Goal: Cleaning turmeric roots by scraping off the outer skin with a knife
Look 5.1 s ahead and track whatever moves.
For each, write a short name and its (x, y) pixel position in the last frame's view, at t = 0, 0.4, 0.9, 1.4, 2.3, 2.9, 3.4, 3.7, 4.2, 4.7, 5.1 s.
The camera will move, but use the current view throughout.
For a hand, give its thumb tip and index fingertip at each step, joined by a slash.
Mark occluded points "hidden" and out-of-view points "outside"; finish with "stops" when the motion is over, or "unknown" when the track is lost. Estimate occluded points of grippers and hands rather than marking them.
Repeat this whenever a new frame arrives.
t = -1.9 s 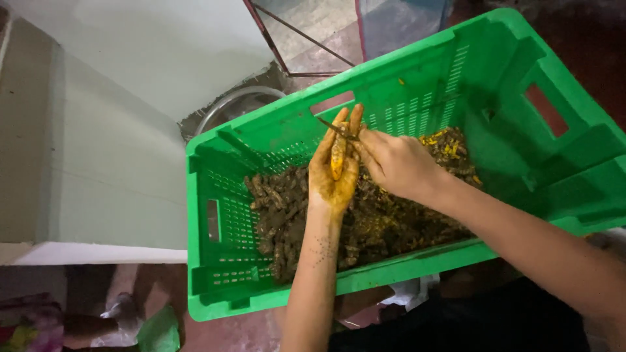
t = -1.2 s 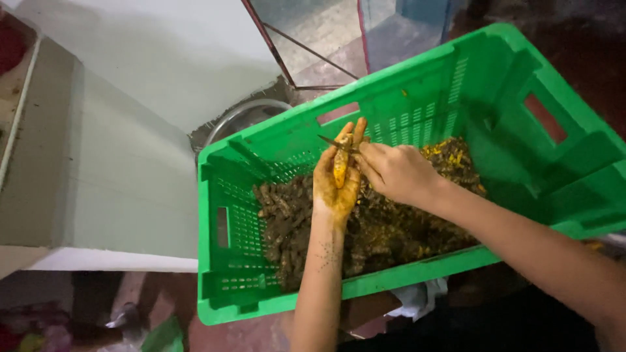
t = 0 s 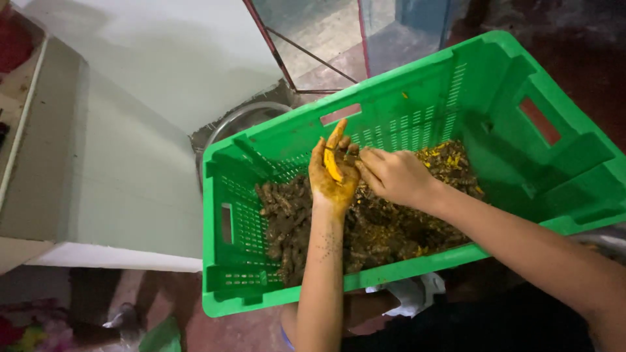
turmeric root: (331, 163) (350, 166) (350, 164) (353, 159) (338, 159) (342, 161) (353, 156) (374, 155) (378, 137) (355, 139) (354, 137)
small knife with dark handle: (354, 156) (355, 155) (360, 152) (375, 162) (358, 161) (359, 161) (380, 133) (400, 144) (406, 131) (369, 152) (376, 140)
left hand: (320, 137)/(342, 121) (331, 142)/(340, 123) (342, 137)/(356, 121) (341, 141)/(354, 115) (306, 135)/(351, 123) (308, 144)/(354, 130) (323, 144)/(363, 129) (361, 147)/(367, 136) (365, 143)/(379, 153) (338, 146)/(349, 152) (336, 145)/(349, 150)
right hand: (361, 168)/(359, 158) (363, 165)/(360, 157) (365, 163)/(366, 157) (358, 171)/(363, 174) (366, 170)/(365, 157) (368, 171)/(362, 158) (372, 142)/(381, 141) (376, 131)/(381, 145) (395, 116)/(390, 123) (370, 165)/(367, 146) (379, 157)/(378, 138)

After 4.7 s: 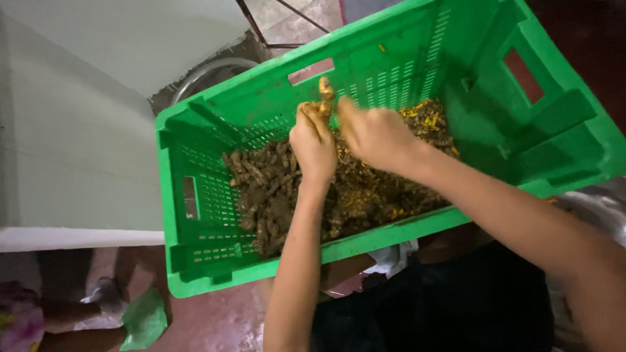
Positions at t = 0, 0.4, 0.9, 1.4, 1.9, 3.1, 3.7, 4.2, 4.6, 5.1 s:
turmeric root: (326, 99) (324, 96) (347, 118) (311, 124) (311, 118) (310, 119) (309, 124) (303, 118) (305, 122) (304, 126)
small knife with dark handle: (341, 113) (349, 100) (371, 98) (330, 113) (330, 120) (327, 111) (319, 121) (321, 136) stops
left hand: (306, 107)/(319, 115) (304, 106)/(319, 112) (345, 118)/(346, 103) (304, 98)/(313, 85) (301, 100)/(293, 77) (295, 96)/(309, 77) (294, 96)/(301, 81) (286, 101)/(283, 85) (290, 104)/(287, 89) (287, 106)/(287, 91)
right hand: (343, 129)/(339, 106) (353, 120)/(351, 97) (352, 102)/(354, 86) (341, 123)/(334, 112) (340, 132)/(339, 122) (328, 120)/(321, 102) (333, 132)/(332, 120) (334, 138)/(334, 133) (329, 146)/(328, 133) (329, 147)/(328, 133)

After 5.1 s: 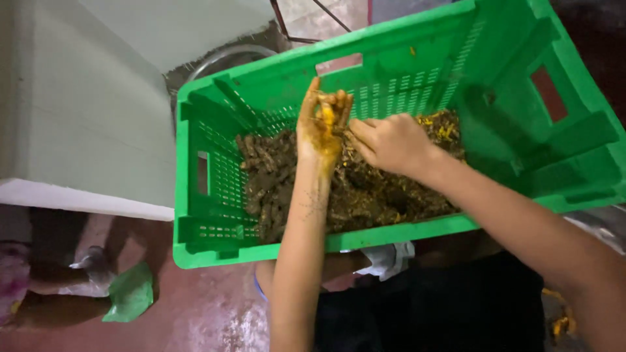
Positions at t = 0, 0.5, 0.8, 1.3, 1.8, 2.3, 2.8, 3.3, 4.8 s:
turmeric root: (328, 116) (335, 114) (332, 114) (343, 120) (362, 88) (343, 89) (352, 96) (351, 96) (342, 111)
small knife with dark handle: (342, 128) (351, 105) (344, 128) (363, 105) (389, 93) (381, 92) (362, 109) (365, 101) (354, 126)
left hand: (315, 95)/(315, 80) (326, 87)/(329, 68) (325, 88)/(330, 70) (340, 95)/(344, 77) (326, 84)/(370, 86) (334, 82)/(354, 87) (341, 89)/(365, 94) (342, 88)/(367, 74) (330, 84)/(347, 82)
right hand: (352, 139)/(352, 126) (359, 119)/(359, 107) (353, 136)/(352, 123) (365, 122)/(367, 116) (369, 106)/(374, 100) (375, 101)/(381, 93) (369, 122)/(367, 112) (367, 124)/(366, 113) (363, 140)/(368, 133)

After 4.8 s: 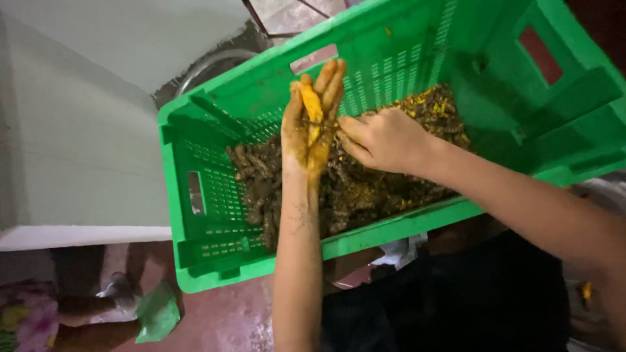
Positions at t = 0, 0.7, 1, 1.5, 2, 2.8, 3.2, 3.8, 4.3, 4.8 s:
turmeric root: (314, 112) (316, 123) (318, 128) (314, 123) (321, 128) (327, 128) (322, 125) (306, 126) (316, 127) (318, 134)
small knife with dark handle: (332, 125) (333, 131) (329, 118) (331, 122) (332, 110) (337, 111) (334, 119) (325, 146) (333, 140) (328, 133)
left hand: (296, 87)/(314, 82) (303, 92)/(334, 81) (309, 94)/(339, 83) (303, 88)/(339, 71) (311, 94)/(341, 84) (315, 91)/(340, 92) (303, 88)/(335, 68) (289, 91)/(324, 61) (304, 95)/(336, 69) (303, 102)/(332, 91)
right hand: (344, 138)/(347, 130) (343, 149)/(335, 128) (340, 136)/(335, 113) (341, 140)/(342, 125) (343, 129)/(338, 108) (348, 127)/(348, 110) (340, 135)/(336, 120) (333, 167)/(330, 152) (343, 150)/(349, 143) (340, 150)/(338, 128)

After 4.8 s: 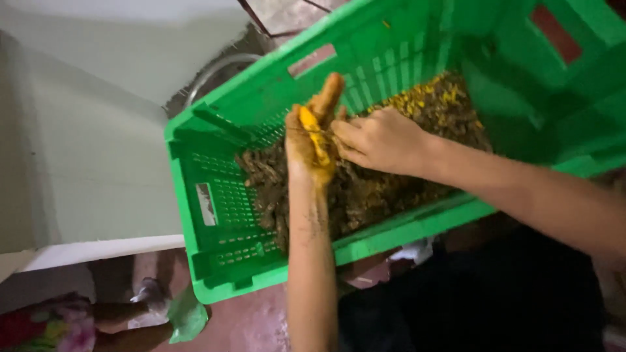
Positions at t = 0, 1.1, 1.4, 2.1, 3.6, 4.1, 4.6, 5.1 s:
turmeric root: (315, 135) (303, 135) (297, 130) (304, 127) (311, 118) (316, 122) stops
small knife with dark handle: (325, 133) (318, 132) (313, 161) (321, 147) (340, 96) (323, 132) (340, 128) (339, 103)
left hand: (297, 104)/(325, 90) (288, 107)/(312, 78) (279, 102)/(302, 73) (281, 97)/(304, 95) (296, 90)/(324, 62) (281, 100)/(324, 77) (306, 98)/(318, 61) (310, 93)/(326, 56)
right hand: (338, 149)/(334, 127) (329, 142)/(331, 129) (330, 166)/(333, 156) (327, 153)/(329, 146) (344, 109)/(335, 84) (332, 140)/(328, 130) (328, 143)/(331, 119) (345, 117)/(336, 102)

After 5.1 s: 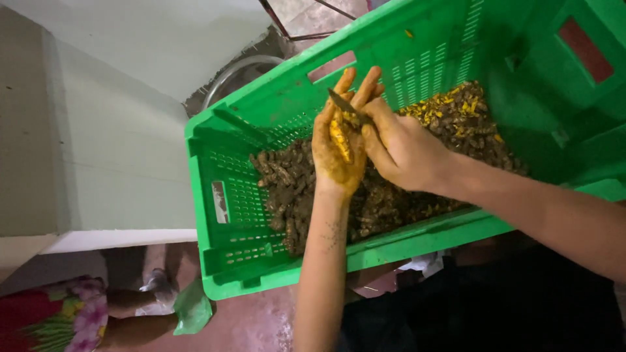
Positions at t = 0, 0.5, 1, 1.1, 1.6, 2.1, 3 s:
turmeric root: (338, 132) (325, 129) (344, 133) (345, 133) (336, 133) (344, 135) (325, 133)
small knife with dark handle: (360, 117) (351, 137) (361, 131) (356, 126) (350, 150) (354, 148) (347, 158)
left hand: (331, 105)/(349, 69) (319, 103)/(330, 65) (346, 107)/(359, 73) (344, 107)/(364, 74) (333, 111)/(349, 78) (342, 115)/(359, 82) (322, 110)/(331, 81)
right hand: (365, 131)/(356, 115) (365, 150)/(359, 140) (374, 139)/(367, 131) (369, 132)/(358, 124) (368, 154)/(361, 154) (370, 157)/(366, 146) (362, 171)/(356, 158)

